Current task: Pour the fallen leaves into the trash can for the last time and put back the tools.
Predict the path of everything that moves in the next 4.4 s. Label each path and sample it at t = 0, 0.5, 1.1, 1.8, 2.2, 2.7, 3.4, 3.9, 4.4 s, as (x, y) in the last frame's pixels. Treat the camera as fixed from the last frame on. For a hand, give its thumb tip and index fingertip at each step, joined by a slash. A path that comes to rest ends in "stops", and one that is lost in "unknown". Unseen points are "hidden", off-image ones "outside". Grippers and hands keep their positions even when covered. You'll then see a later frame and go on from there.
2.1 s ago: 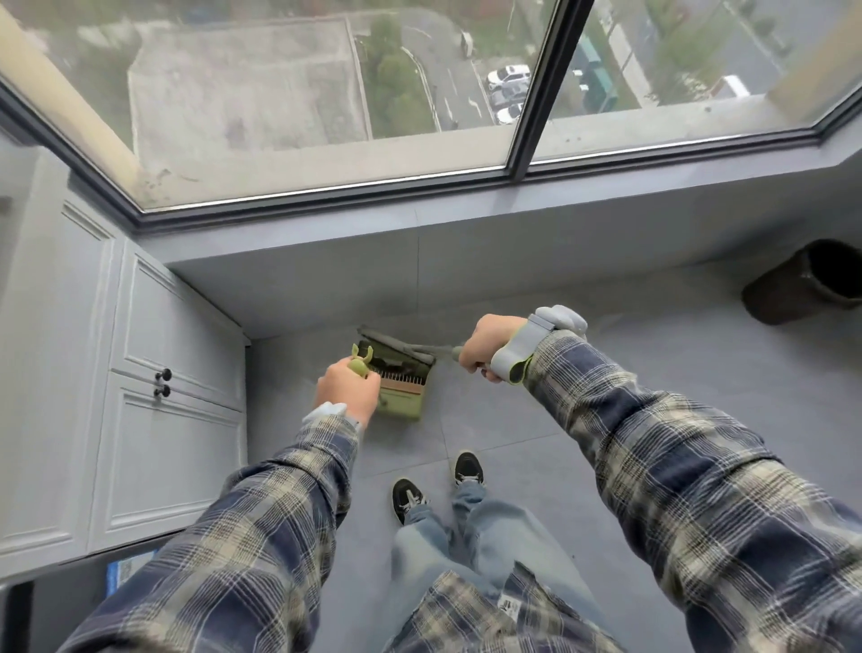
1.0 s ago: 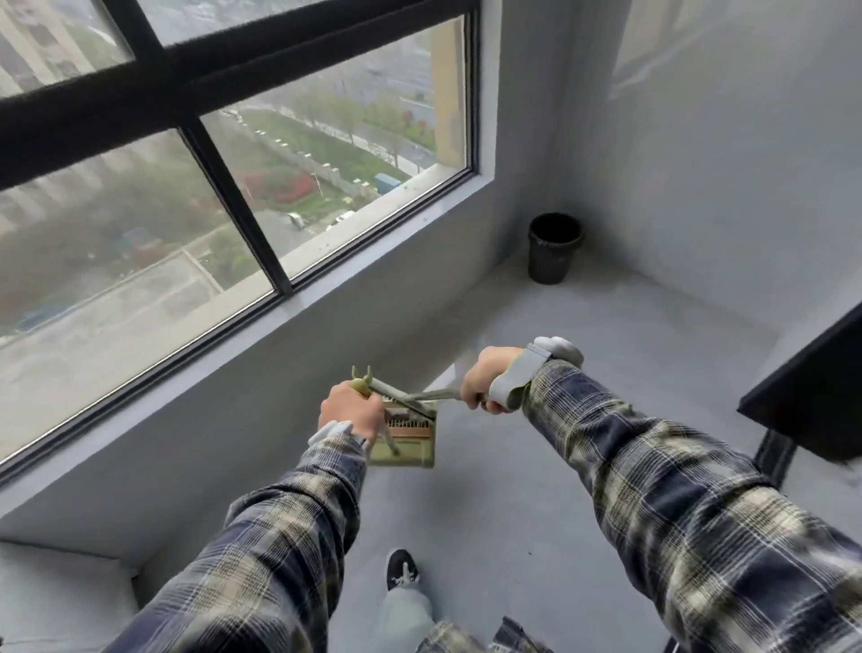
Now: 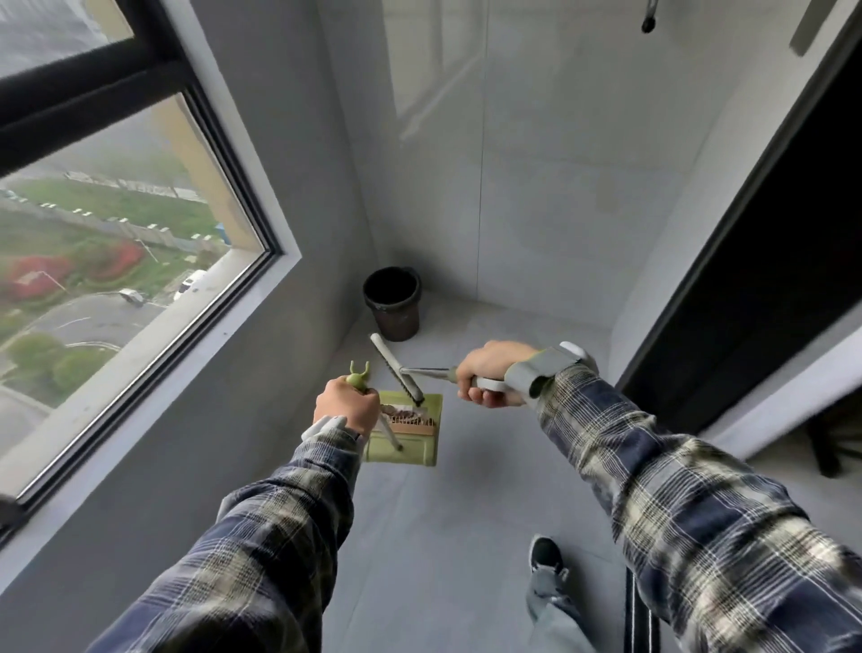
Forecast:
green long-handled dustpan: (403, 431) (470, 289) (421, 190) (426, 153) (429, 151) (423, 156) (427, 158) (433, 156) (426, 150)
gray broom: (423, 372) (493, 217) (440, 147) (441, 125) (447, 120) (451, 122) (461, 123) (469, 121) (472, 118)
left hand: (369, 392)/(369, 397) (434, 260)/(434, 262) (388, 155)/(391, 160) (404, 133)/(408, 137) (408, 135)/(414, 135) (408, 137)/(408, 139) (423, 148)/(422, 151) (431, 151)/(429, 155) (431, 150)/(424, 154)
right hand: (472, 390)/(467, 392) (528, 234)/(530, 229) (468, 156)/(468, 154) (460, 130)/(460, 124) (472, 119)/(471, 117) (476, 120)/(477, 118) (489, 120)/(489, 119) (494, 117)/(493, 118) (499, 114)/(500, 114)

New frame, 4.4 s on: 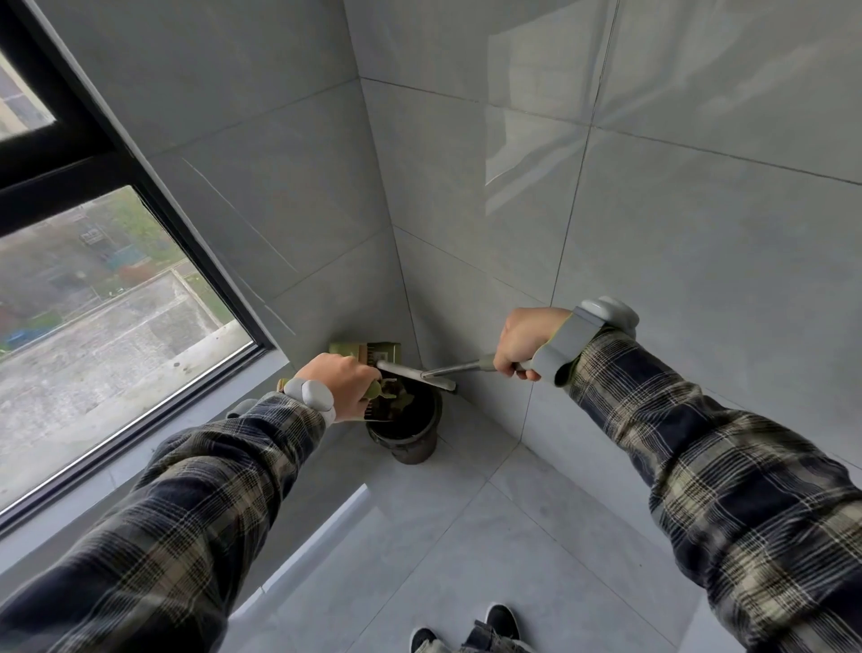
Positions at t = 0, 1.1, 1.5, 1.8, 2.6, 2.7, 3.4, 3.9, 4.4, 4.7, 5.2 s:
green long-handled dustpan: (370, 381) (388, 389) (398, 393) (399, 393) (403, 406) (404, 406) (389, 472) (408, 557) (447, 503) (467, 447) (491, 431)
gray broom: (450, 369) (467, 374) (482, 369) (479, 373) (458, 351) (459, 352) (441, 450) (479, 550) (499, 506) (505, 453) (519, 434)
left hand: (374, 389)/(368, 384) (401, 378)/(401, 381) (403, 371)/(400, 373) (410, 368)/(409, 371) (397, 299)/(394, 296) (404, 296)/(399, 292) (435, 364)/(435, 352) (478, 445)/(481, 428) (503, 421)/(498, 405) (503, 394)/(498, 390) (516, 380)/(522, 389)
right hand: (507, 374)/(510, 373) (514, 373)/(519, 365) (526, 368)/(530, 364) (513, 367)/(519, 363) (451, 287)/(450, 312) (449, 273)/(447, 301) (458, 355)/(450, 377) (523, 445)/(503, 474) (564, 442)/(537, 450) (541, 430)/(534, 416) (532, 394)/(541, 411)

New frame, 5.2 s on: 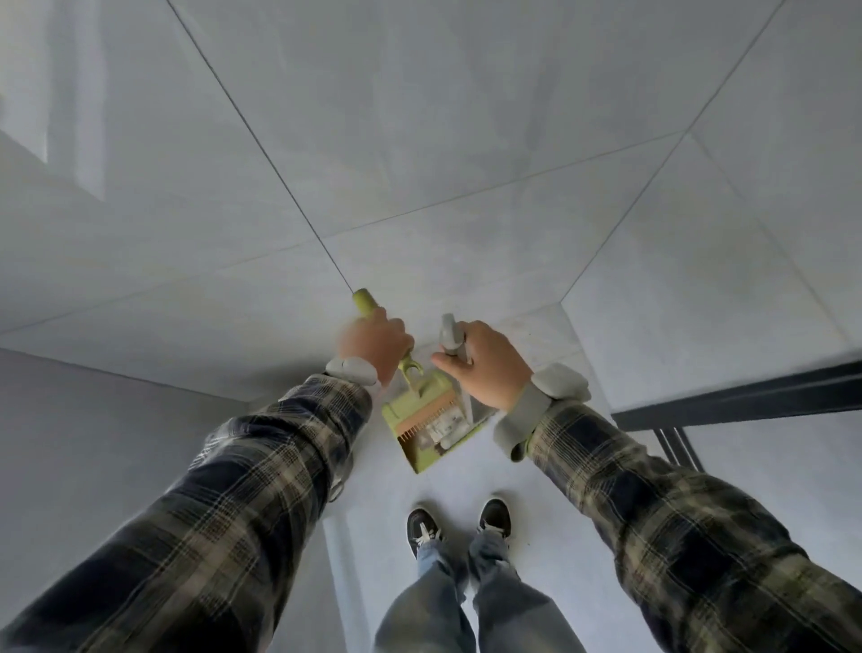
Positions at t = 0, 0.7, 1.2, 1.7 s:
green long-handled dustpan: (427, 416) (412, 391) (401, 386) (403, 381)
gray broom: (466, 397) (430, 389) (387, 334) (382, 325)
left hand: (389, 348)/(401, 348) (377, 308)/(401, 279) (387, 336)/(390, 290) (402, 313)/(397, 290)
right hand: (433, 351)/(452, 353) (401, 346)/(423, 349) (361, 274)/(379, 278) (356, 253)/(371, 255)

